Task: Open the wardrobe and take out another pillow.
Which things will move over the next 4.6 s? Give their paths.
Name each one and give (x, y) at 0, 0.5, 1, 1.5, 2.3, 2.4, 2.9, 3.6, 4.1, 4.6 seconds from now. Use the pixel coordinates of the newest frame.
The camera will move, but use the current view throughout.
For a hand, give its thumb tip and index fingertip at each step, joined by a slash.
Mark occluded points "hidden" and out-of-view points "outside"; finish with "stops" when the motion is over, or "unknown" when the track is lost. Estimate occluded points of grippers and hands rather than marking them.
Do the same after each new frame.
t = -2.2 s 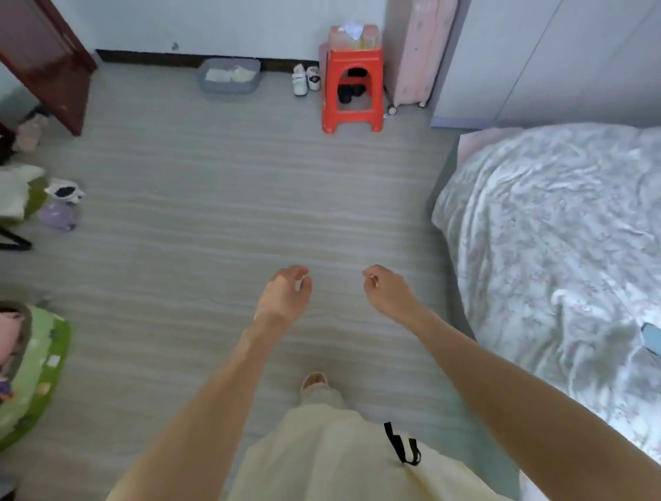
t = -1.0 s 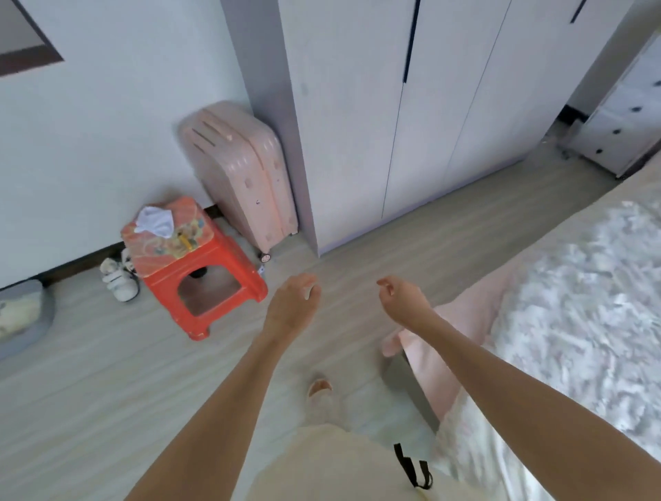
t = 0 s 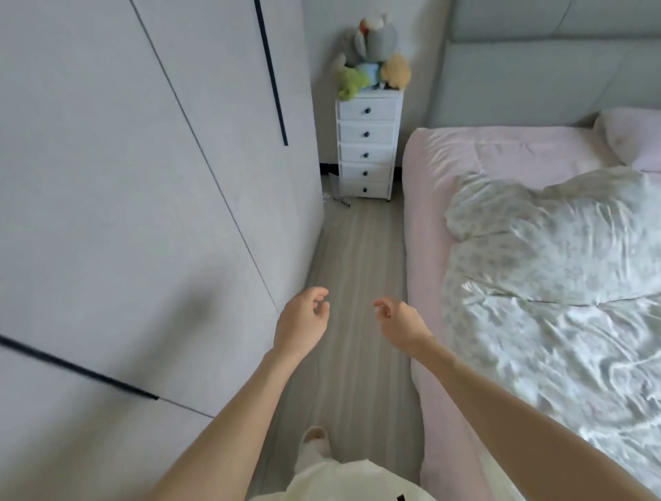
wardrobe door with long black handle: (236, 119) (236, 119) (212, 5) outside (281, 23) (301, 28) (326, 38) (339, 32) stops
left hand: (322, 300)/(327, 292) (317, 127)/(321, 126) (271, 40)/(268, 45) (264, 27)/(264, 36) (320, 39)/(323, 42) (336, 43)/(341, 43) (392, 74)/(394, 60) (400, 98)/(402, 88) (303, 52)/(287, 39) (276, 40)/(263, 28)
right hand: (379, 307)/(372, 303) (360, 145)/(356, 149) (302, 50)/(290, 39) (285, 39)/(263, 15) (315, 41)/(302, 23) (329, 41)/(318, 23) (378, 78)/(381, 45) (357, 91)/(354, 88) (277, 13)/(263, 7) (270, 12)/outside

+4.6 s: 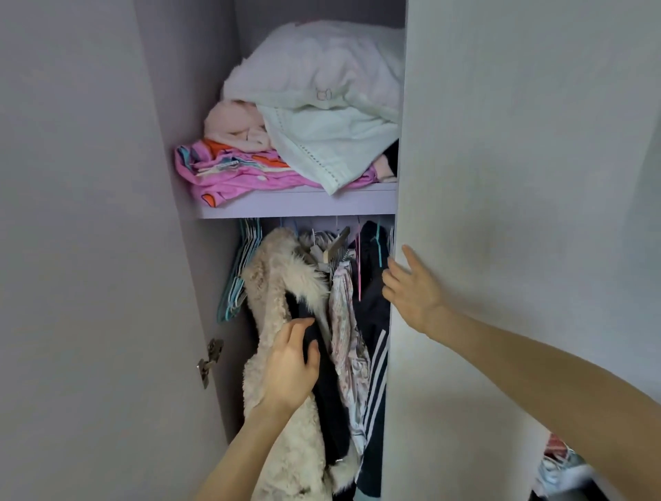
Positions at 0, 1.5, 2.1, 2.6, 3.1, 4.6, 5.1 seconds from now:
plain wardrobe door without handle: (511, 238) outside outside stops
pale pink pillow with strawberry patch: (325, 67) (325, 67) (325, 67) (393, 73) (395, 56) (383, 140) (378, 135)
left hand: (311, 339)/(312, 319) outside (475, 187)/(493, 151) (378, 106)/(383, 45) (352, 61)/(367, 47) (379, 48)/(373, 34) (365, 42)/(360, 52)
right hand: (401, 303)/(378, 279) outside (575, 227)/(569, 192) (431, 110)/(453, 59) (435, 80)/(442, 59) (425, 63)/(428, 36) (402, 65)/(415, 47)

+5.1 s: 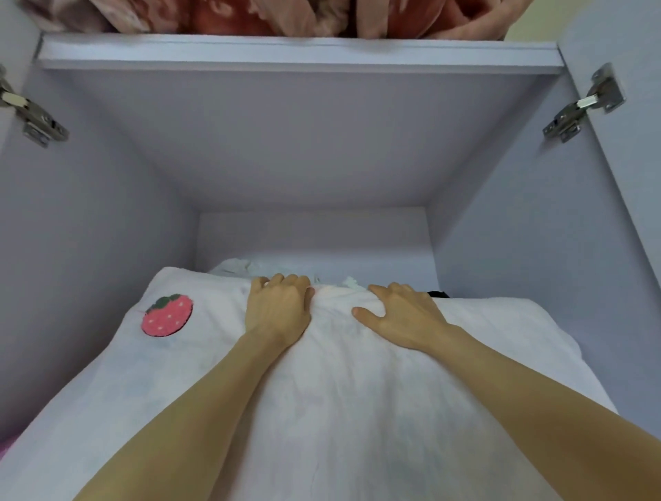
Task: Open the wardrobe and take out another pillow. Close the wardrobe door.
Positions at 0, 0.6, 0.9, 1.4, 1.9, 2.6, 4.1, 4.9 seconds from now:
wardrobe door with long black handle: (12, 62) (12, 62) (12, 62) (12, 62) (12, 62) hidden outside hidden
plain wardrobe door without handle: (635, 103) (635, 103) (635, 103) (635, 103) (635, 103) (635, 103) (635, 103) outside
pale pink pillow with strawberry patch: (330, 403) outside hidden hidden hidden hidden hidden hidden
left hand: (307, 283)/(303, 291) outside unknown
right hand: (354, 305)/(368, 283) outside unknown

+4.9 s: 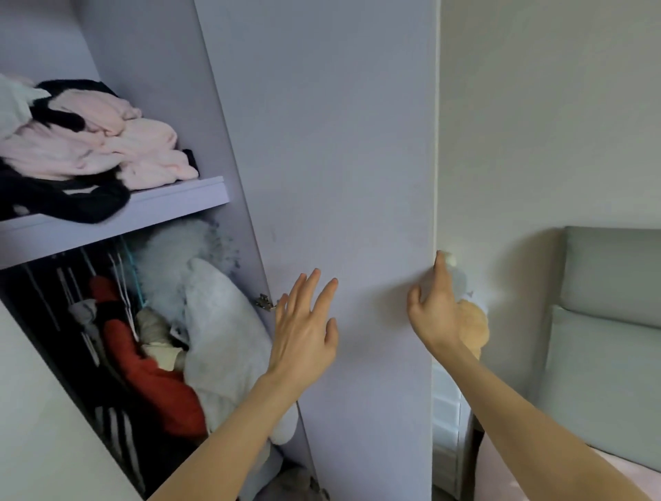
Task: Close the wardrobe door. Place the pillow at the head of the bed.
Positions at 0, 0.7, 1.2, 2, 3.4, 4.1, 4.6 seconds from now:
wardrobe door with long black handle: (46, 434) outside outside outside outside hidden hidden
plain wardrobe door without handle: (341, 217) (169, 279) (152, 235) (165, 256) hidden hidden hidden
left hand: (329, 318)/(332, 278) (45, 378)/(20, 343) (35, 336)/(22, 334) (28, 350)/(29, 342) unknown
right hand: (420, 287)/(441, 250) (133, 398)/(129, 344) (131, 368)/(85, 334) (132, 354)/(90, 324) unknown

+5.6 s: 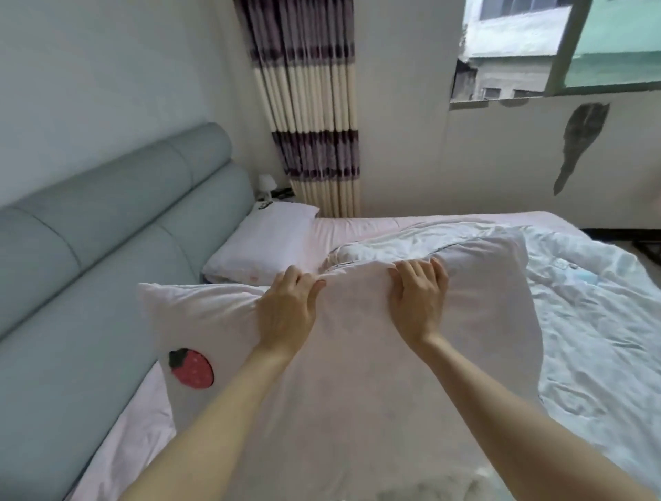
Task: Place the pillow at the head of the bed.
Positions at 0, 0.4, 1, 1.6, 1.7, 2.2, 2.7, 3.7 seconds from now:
pale pink pillow with strawberry patch: (351, 382) (201, 350) (172, 364) (190, 371) (192, 373) (189, 367) (187, 347) (198, 349)
left hand: (323, 274)/(309, 292) (171, 312)/(166, 321) (139, 353)/(137, 348) (166, 361)/(163, 349) (174, 355)/(173, 342) (179, 338)/(175, 327) (160, 344)/(153, 335) (147, 437)/(147, 403)
right hand: (401, 269)/(395, 276) (224, 280)/(225, 285) (199, 332)/(201, 320) (225, 371)/(240, 363) (225, 372)/(246, 363) (228, 365)/(252, 355) (226, 335)/(240, 321) (205, 444)/(233, 420)

